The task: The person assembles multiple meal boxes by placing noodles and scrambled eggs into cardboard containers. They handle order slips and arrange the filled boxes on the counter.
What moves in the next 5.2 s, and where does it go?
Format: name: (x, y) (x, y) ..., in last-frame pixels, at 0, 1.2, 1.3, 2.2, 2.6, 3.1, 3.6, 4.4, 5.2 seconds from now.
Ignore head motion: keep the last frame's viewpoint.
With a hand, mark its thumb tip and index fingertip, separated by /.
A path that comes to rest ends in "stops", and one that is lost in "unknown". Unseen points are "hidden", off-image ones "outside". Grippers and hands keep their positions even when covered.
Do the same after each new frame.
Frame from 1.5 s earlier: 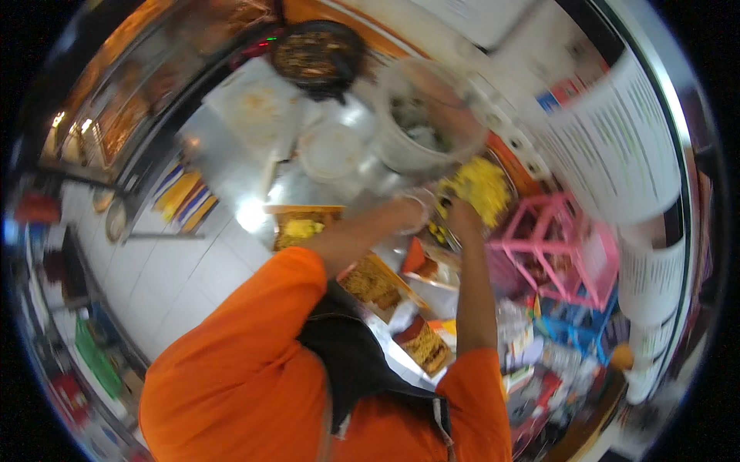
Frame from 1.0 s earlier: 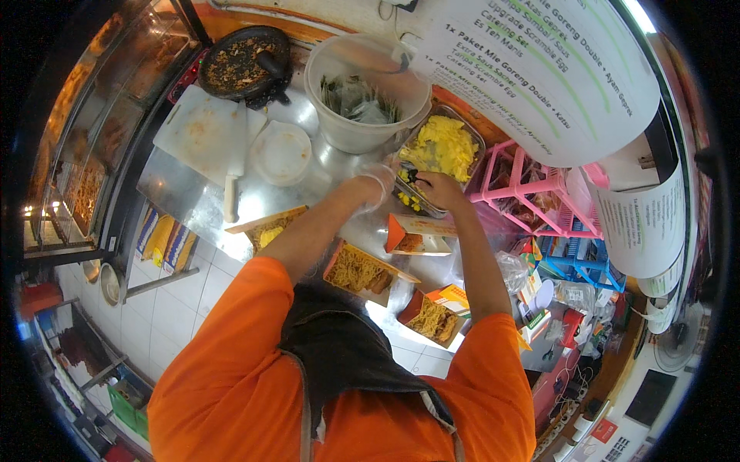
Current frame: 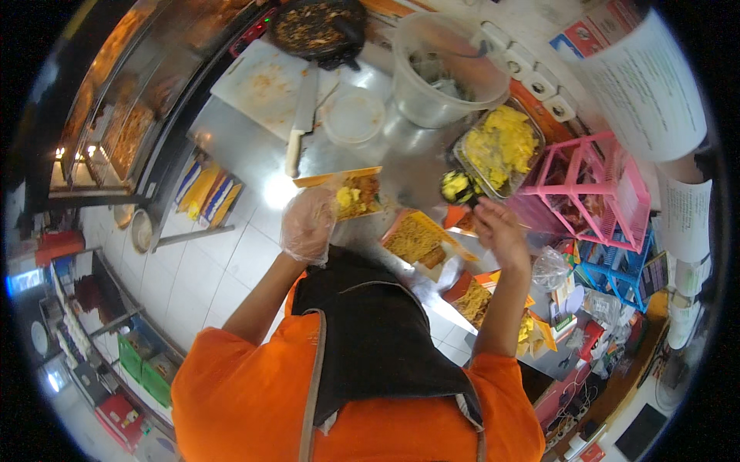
black serving spoon: (461, 191) (495, 159) (495, 159) (491, 169) stops
meal box with noodles and egg: (349, 194) (332, 200) (333, 200) (466, 337) (500, 353) (518, 340) (531, 352) stops
printed paper order slip: (642, 92) (642, 92) (642, 92) (642, 92) (642, 92) (642, 92) (642, 92) (642, 92) (597, 75)
left hand: (335, 207)/(330, 187) (317, 222)/(312, 204) (315, 223)/(311, 203) (425, 330)/(431, 291) (480, 347)/(481, 327) (498, 336)/(504, 324) (485, 346)/(489, 335) (352, 236)/(360, 210) (317, 225)/(329, 200)
right hand: (474, 207)/(465, 207) (495, 161)/(506, 159) (491, 158)/(505, 154) (467, 353)/(493, 328) (498, 371)/(506, 357) (520, 359)/(520, 351) (515, 372)/(518, 371) (587, 290)/(628, 270) (596, 119)/(601, 106)

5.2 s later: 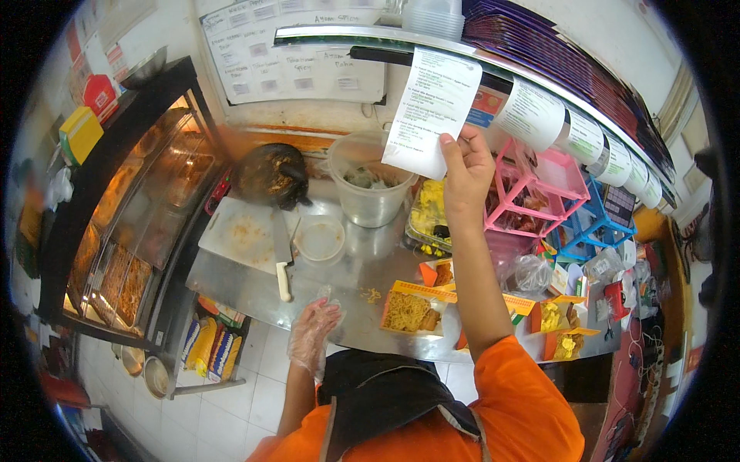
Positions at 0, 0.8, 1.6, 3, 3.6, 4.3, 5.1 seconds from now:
meal box with noodles and fried chicken: (517, 313) (517, 313) (517, 313) (517, 313) (517, 313) (517, 313) (491, 329)
left hand: (321, 317)/(324, 300) (331, 302)/(335, 289) (333, 302)/(336, 288) (333, 302)/(336, 289) (335, 304)/(337, 289) (329, 299)/(328, 288) (380, 322)/(371, 311)
right hand: (445, 136)/(446, 126) (452, 147)/(455, 134) (449, 157)/(449, 143) (447, 161)/(447, 149) (449, 160)/(449, 148) (449, 269)/(455, 257) (503, 356)/(507, 349)

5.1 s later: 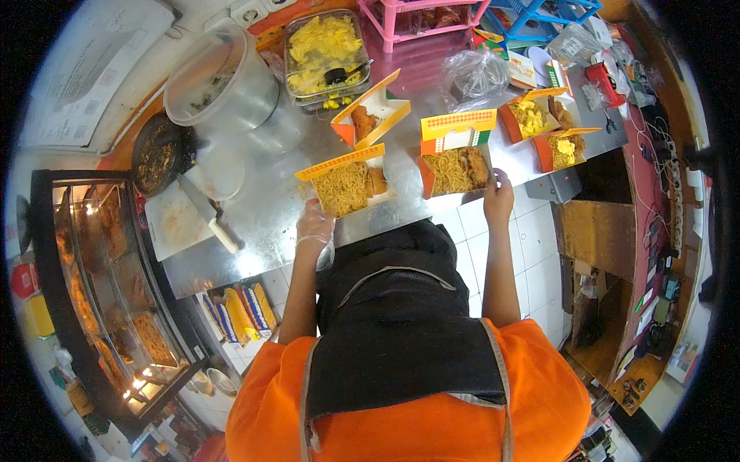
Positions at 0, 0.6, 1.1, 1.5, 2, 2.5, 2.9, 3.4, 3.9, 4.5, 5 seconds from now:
meal box with noodles and cutlet: (347, 185) (311, 211) (415, 193) (493, 173) (503, 162) stops
meal box with noodles and fried chicken: (457, 161) (403, 169) (368, 179) (368, 179) (368, 179) (368, 179) (368, 179) (368, 179) (368, 179) (372, 184) (379, 179)
left hand: (331, 209)/(318, 202) (310, 247)/(308, 244) (382, 232)/(379, 223) (461, 195)/(460, 183) (345, 203)/(328, 199) (318, 206)/(309, 199) (323, 129)/(334, 128) (349, 148)/(346, 141) (345, 142)/(343, 135) (353, 203)/(345, 198) (360, 198)/(354, 192)
right hand: (491, 181)/(493, 171) (444, 190)/(443, 174) (465, 204)/(465, 166) (526, 171)/(519, 162) (493, 173)/(491, 165) (358, 123)/(383, 83) (371, 106)/(392, 81) (379, 115)/(396, 80) (382, 111)/(397, 86) (411, 183)/(413, 167) (425, 181)/(421, 167)

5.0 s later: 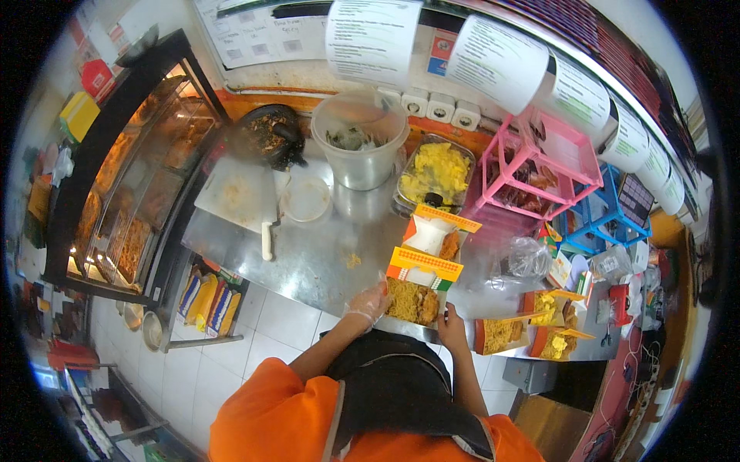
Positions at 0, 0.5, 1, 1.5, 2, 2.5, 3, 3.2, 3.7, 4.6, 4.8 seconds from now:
printed paper order slip: (372, 40) (372, 40) (372, 40) (372, 40) (372, 40) (389, 63) (389, 65) (390, 69) (399, 70) (415, 75) (419, 78)
left hand: (387, 296)/(384, 289) (375, 288)/(378, 275) (336, 165)/(316, 121) (354, 103)/(334, 69) (363, 98)/(349, 60) (366, 108)/(357, 101) (356, 111)/(347, 105) (353, 111)/(344, 106) (352, 111)/(343, 106) (355, 112)/(345, 106) (349, 107)/(344, 102)

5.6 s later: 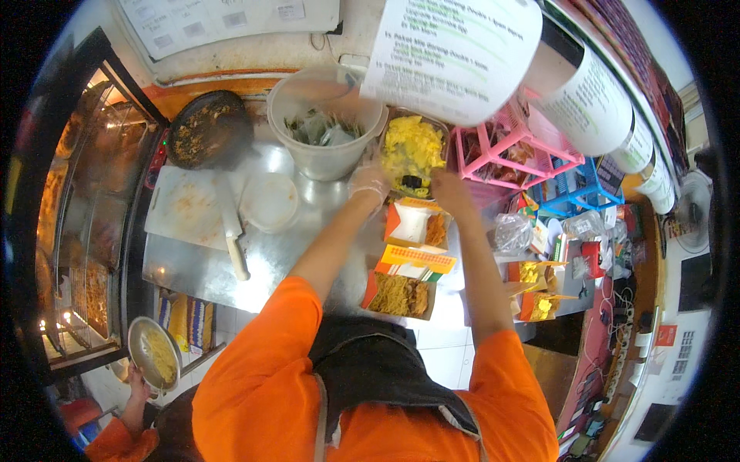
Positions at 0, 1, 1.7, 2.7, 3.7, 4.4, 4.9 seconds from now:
black serving spoon: (414, 181) (392, 156) (397, 175) (406, 177) (397, 177) (396, 177) (392, 182)
left hand: (384, 172)/(374, 149) (377, 166)/(376, 147) (367, 194)/(373, 174) (373, 201)/(377, 172) (379, 210)/(376, 174) (373, 198)/(376, 166) (381, 204)/(378, 171)
right hand: (439, 188)/(440, 178) (400, 181)/(401, 181) (409, 189)/(408, 174) (409, 181)/(415, 185) (409, 182)/(407, 181) (403, 181)/(398, 172) (401, 193)/(400, 178)

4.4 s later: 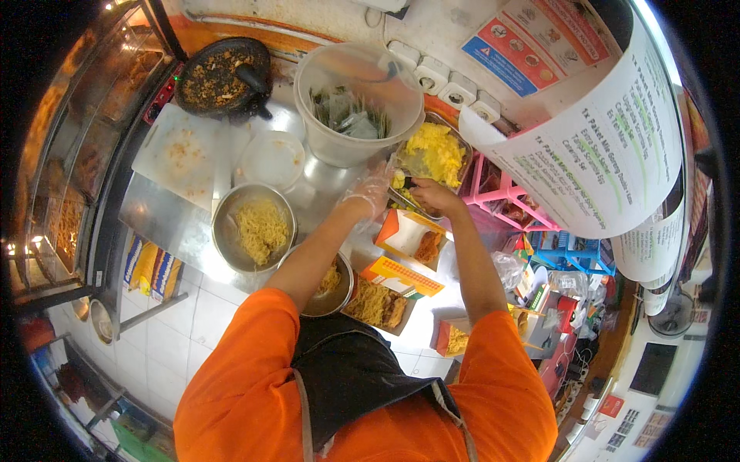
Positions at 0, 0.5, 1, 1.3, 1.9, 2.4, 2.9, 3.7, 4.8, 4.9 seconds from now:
black serving spoon: (407, 182) (402, 186) (411, 185) (418, 189) (465, 213) (388, 311) (374, 301) (383, 300) (404, 297) (400, 298)
left hand: (378, 196)/(390, 164) (383, 204)/(390, 169) (380, 204)/(390, 170) (391, 194)/(406, 167) (440, 203)/(480, 184) (361, 314)/(375, 305) (343, 327)/(342, 322) (358, 322)/(358, 307) (376, 321)/(383, 292) (375, 320)/(383, 292)
right hand: (412, 187)/(409, 175) (406, 198)/(409, 182) (418, 190)/(414, 188) (428, 194)/(429, 194) (478, 234)/(475, 231) (392, 326)/(391, 312) (374, 325)/(389, 302) (377, 322)/(393, 302) (399, 323)/(413, 301) (399, 324)/(413, 302)

